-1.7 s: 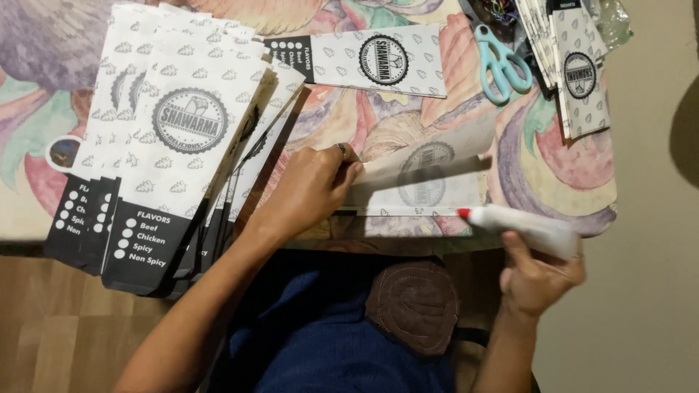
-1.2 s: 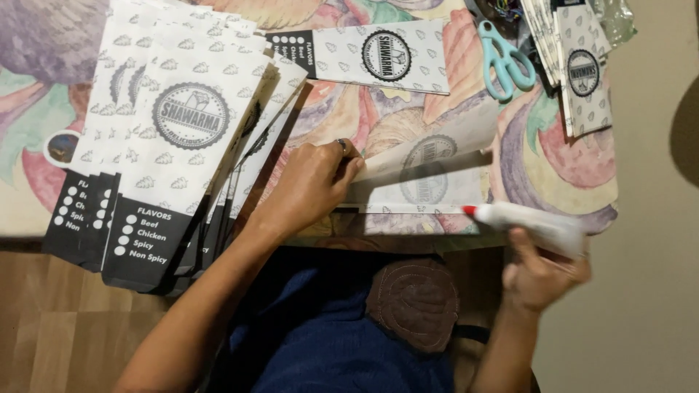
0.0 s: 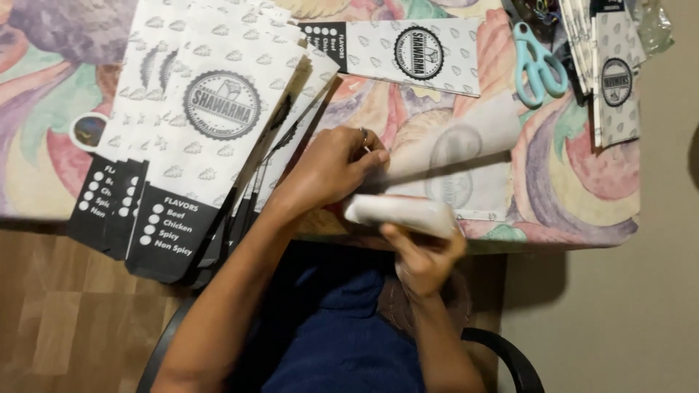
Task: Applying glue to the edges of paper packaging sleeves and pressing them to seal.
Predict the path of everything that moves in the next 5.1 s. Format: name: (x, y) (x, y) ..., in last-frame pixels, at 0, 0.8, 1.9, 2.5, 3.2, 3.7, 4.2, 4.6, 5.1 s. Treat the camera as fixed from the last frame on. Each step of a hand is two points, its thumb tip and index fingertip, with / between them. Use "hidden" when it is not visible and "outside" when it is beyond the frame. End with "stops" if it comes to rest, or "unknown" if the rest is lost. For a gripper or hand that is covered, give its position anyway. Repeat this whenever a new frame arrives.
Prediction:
white glue bottle with red tip: (399, 213) (578, 230) (570, 206) (574, 219) (590, 228) (582, 224) (571, 223) (462, 211) (383, 208)
shawarma paper sleeve: (431, 169) (416, 186) (220, 139) hidden hidden hidden hidden hidden hidden
shawarma paper sleeve: (391, 52) (391, 52) (391, 52) (430, 98) (450, 180) (446, 169) (442, 167) (436, 163) (432, 160)
left hand: (383, 156)/(384, 161) (378, 223)/(392, 205) (296, 164)/(291, 151) (369, 123)/(415, 87) (376, 173)/(378, 179) (378, 163)/(377, 163) (392, 150)/(378, 163) (390, 145)/(384, 144) (390, 142)/(384, 141)
right hand: (389, 235)/(425, 221) (586, 228)/(594, 215) (471, 118)/(467, 126) (560, 215)/(577, 204) (578, 224)/(611, 236) (574, 217)/(606, 237) (561, 216)/(592, 234) (449, 215)/(486, 211) (373, 213)/(405, 201)

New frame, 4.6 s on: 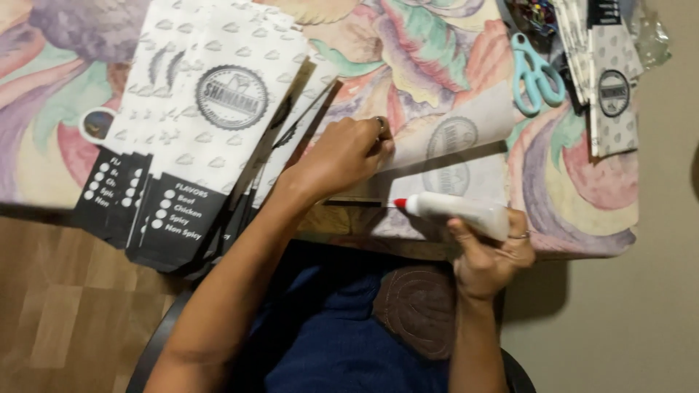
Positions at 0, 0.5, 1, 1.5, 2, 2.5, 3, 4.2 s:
white glue bottle with red tip: (457, 212) (377, 204) (429, 239) (487, 244) (571, 219) (587, 221) stops
shawarma paper sleeve: (431, 164) (428, 160) (426, 176) (422, 177) (414, 183) (409, 198) (372, 249) hidden
small white tape roll: (97, 124) (97, 124) (97, 124) (97, 124) (97, 124) (97, 124) (97, 124) (72, 92)
left hand: (388, 146)/(383, 145) (389, 143)/(383, 143) (380, 213)/(392, 211) (382, 216)/(392, 205) (370, 229)/(391, 209) (364, 253)/(385, 234) (275, 249)/(295, 216) (129, 95)/(102, 98)
right hand: (446, 217)/(481, 214) (370, 212)/(401, 201) (430, 240)/(431, 205) (502, 237)/(493, 205) (567, 203)/(584, 232) (446, 236)/(458, 196) (445, 222)/(440, 207) (258, 196)/(233, 144)

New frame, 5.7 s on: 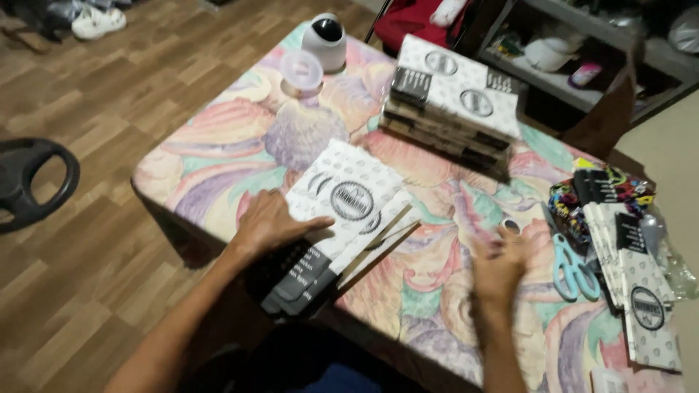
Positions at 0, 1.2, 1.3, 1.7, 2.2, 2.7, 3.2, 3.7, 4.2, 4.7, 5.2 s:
shawarma paper sleeve: hidden hidden hidden hidden hidden hidden hidden (461, 260) (469, 272) stops
stack of shawarma paper sleeves: (333, 224) (342, 232) (344, 232) (291, 115) (239, 143) (242, 150) (241, 162) stops
small white tape roll: (510, 227) (511, 228) (511, 228) (511, 228) (511, 228) (511, 228) (511, 228) (511, 228) (511, 228) (527, 231) (539, 224)
left hand: (342, 220)/(289, 201) (334, 247)/(321, 209) (334, 247)/(315, 203) (248, 162)/(256, 124) (256, 170)/(254, 153) (273, 174)/(260, 142) (394, 245)/(379, 210) (431, 288)/(429, 250) (434, 314)/(426, 283) (434, 318)/(432, 285) (432, 319)/(432, 287)
right hand: (462, 245)/(488, 235) (352, 273)/(392, 240) (355, 274)/(391, 240) (409, 295)/(420, 268) (418, 301)/(420, 280) (413, 301)/(416, 282) (392, 301)/(398, 278) (430, 336)/(438, 315) (508, 276)/(512, 266) (512, 231)/(527, 230) (527, 230)/(539, 229)

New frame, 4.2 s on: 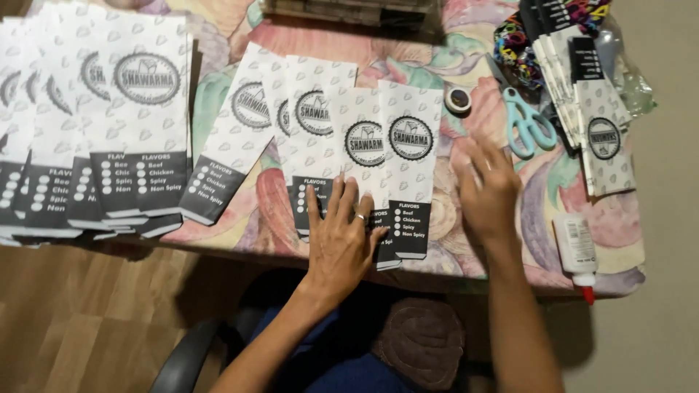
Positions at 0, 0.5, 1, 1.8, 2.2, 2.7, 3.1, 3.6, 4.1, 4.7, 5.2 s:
shawarma paper sleeve: (365, 169) (370, 167) (371, 166) (387, 172) (387, 175) (387, 175) (387, 175) (387, 175) (427, 175) (434, 178) (427, 185)
shawarma paper sleeve: (411, 167) (411, 167) (411, 167) (454, 180) (469, 184) (465, 184) (463, 184) (465, 184) (486, 187) (493, 188) (493, 188)
small white tape roll: (458, 100) (473, 98) (486, 84) (485, 63) stops
shawarma paper sleeve: hidden hidden hidden hidden hidden hidden hidden hidden (392, 172) (398, 180) (393, 201)
left hand: (387, 229)/(370, 200) (388, 233)/(378, 199) (387, 234)/(379, 200) (394, 240)/(398, 227) (455, 267)/(459, 259) (464, 271)/(457, 266) (452, 262)/(454, 259) (453, 263)/(456, 261) (448, 253)/(467, 237) (420, 245)/(417, 219) (398, 253)/(397, 219)
right hand: (458, 160)/(460, 148) (457, 104)/(472, 97) (474, 96)/(487, 91) (456, 260)/(456, 246) (460, 276)/(463, 263) (468, 271)/(471, 268) (471, 264)/(479, 262) (461, 263)/(460, 244) (474, 264)/(476, 245) (434, 273)/(436, 248) (500, 261)/(484, 254)

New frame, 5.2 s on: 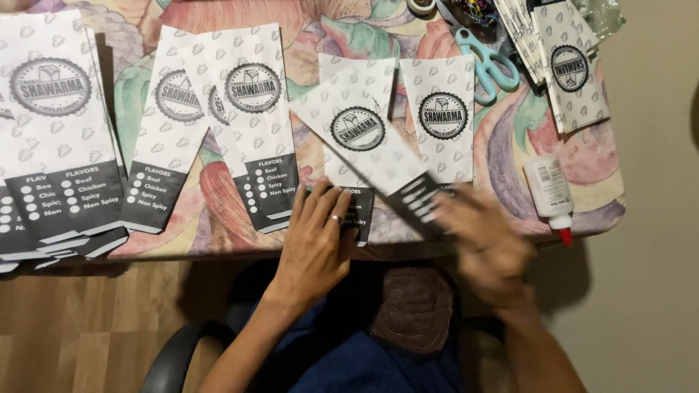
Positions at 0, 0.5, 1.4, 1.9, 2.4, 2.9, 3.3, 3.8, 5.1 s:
shawarma paper sleeve: (374, 153) (555, 48) (396, 148) (397, 147) (402, 148) stops
shawarma paper sleeve: (349, 175) (343, 147) (343, 146) (343, 146) (343, 146) (343, 146) (343, 146) (345, 148) (353, 147)
left hand: (358, 229)/(349, 194) (360, 233)/(350, 188) (394, 247)/(397, 240) (401, 235)/(397, 235) (398, 236)/(401, 233) (400, 232)/(410, 219) (394, 233)/(401, 224) (349, 242)/(351, 240) (352, 238)/(363, 226)
right hand: (458, 221)/(438, 218) (664, 149)/(677, 143) (398, 253)/(403, 239) (410, 240)/(408, 233) (420, 234)/(420, 230) (455, 232)/(456, 215) (452, 229)/(455, 216) (359, 249)/(361, 239) (405, 233)/(403, 217)

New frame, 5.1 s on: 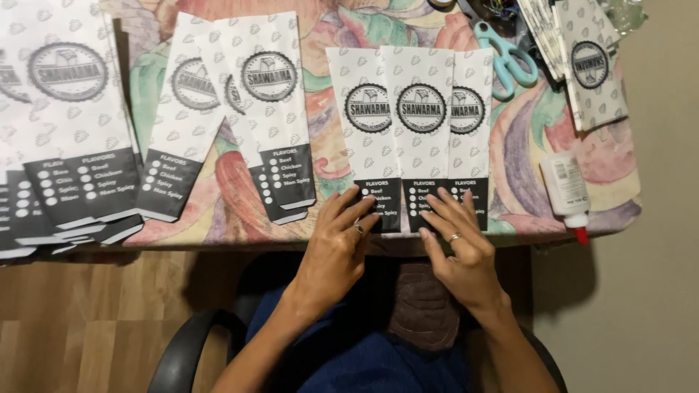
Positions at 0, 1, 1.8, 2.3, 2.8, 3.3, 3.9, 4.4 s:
shawarma paper sleeve: (422, 139) (370, 139) stops
shawarma paper sleeve: (369, 140) (417, 140) stops
shawarma paper sleeve: (273, 109) (318, 134) (323, 138) stops
shawarma paper sleeve: (240, 122) (232, 123) (222, 126) (222, 126) (223, 125) (275, 135) stops
left hand: (367, 232)/(378, 220) (247, 213)/(236, 173) (322, 240)/(320, 233) (325, 227)/(322, 224) (261, 218)/(269, 196) (293, 237)/(303, 214) (273, 239)/(271, 230) (272, 225)/(271, 221)
right hand: (421, 228)/(419, 212) (319, 244)/(314, 214) (334, 240)/(334, 231) (337, 228)/(340, 225) (346, 230)/(334, 222) (344, 232)/(331, 220) (282, 239)/(286, 228) (286, 228)/(292, 225)

